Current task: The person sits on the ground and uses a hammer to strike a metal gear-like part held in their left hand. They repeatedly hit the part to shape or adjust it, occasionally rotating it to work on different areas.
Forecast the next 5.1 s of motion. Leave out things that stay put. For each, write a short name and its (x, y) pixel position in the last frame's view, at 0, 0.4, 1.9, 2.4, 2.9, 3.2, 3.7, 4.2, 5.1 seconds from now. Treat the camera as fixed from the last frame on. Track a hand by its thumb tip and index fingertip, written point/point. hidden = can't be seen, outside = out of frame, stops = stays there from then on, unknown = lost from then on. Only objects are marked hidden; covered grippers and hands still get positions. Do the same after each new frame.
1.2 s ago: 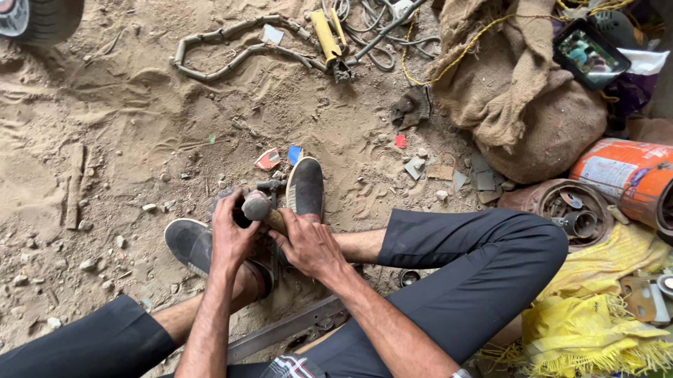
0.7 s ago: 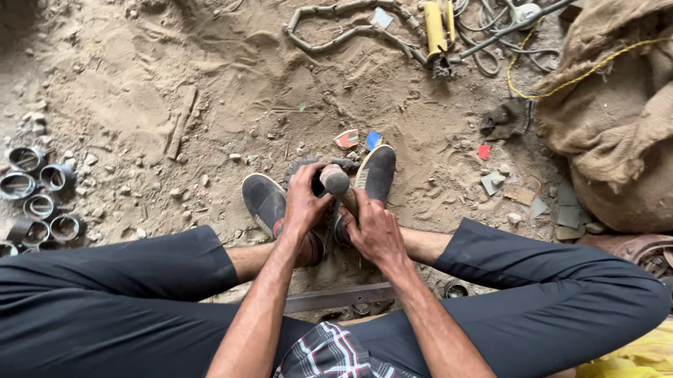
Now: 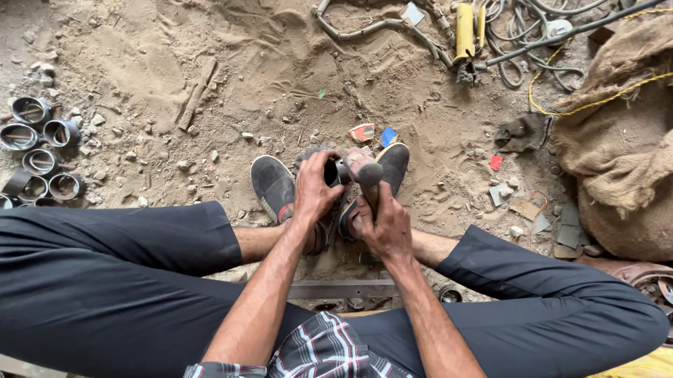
hammer with wooden handle: (369, 183) (355, 178) (378, 174) (359, 174) (374, 179) (390, 175) (399, 187) (407, 191) (401, 184)
short metal cylinder sleeve: (335, 172) (330, 175) (341, 166) (331, 170) (339, 166) (343, 172) (335, 155) (354, 169) (345, 145)
left hand: (344, 188)/(335, 156) (340, 188)/(335, 155) (349, 179)/(342, 149) (345, 181)/(337, 153) (344, 177)/(337, 150) (346, 186)/(340, 158) (328, 155)/(337, 138) (335, 158)/(367, 141) (346, 153)/(343, 135)
right hand: (356, 199)/(369, 189) (354, 198)/(366, 185) (370, 189)/(375, 179) (359, 193)/(371, 184) (366, 193)/(373, 183) (373, 187)/(387, 173) (393, 196)/(400, 201) (397, 196)/(405, 205) (393, 195)/(403, 197)

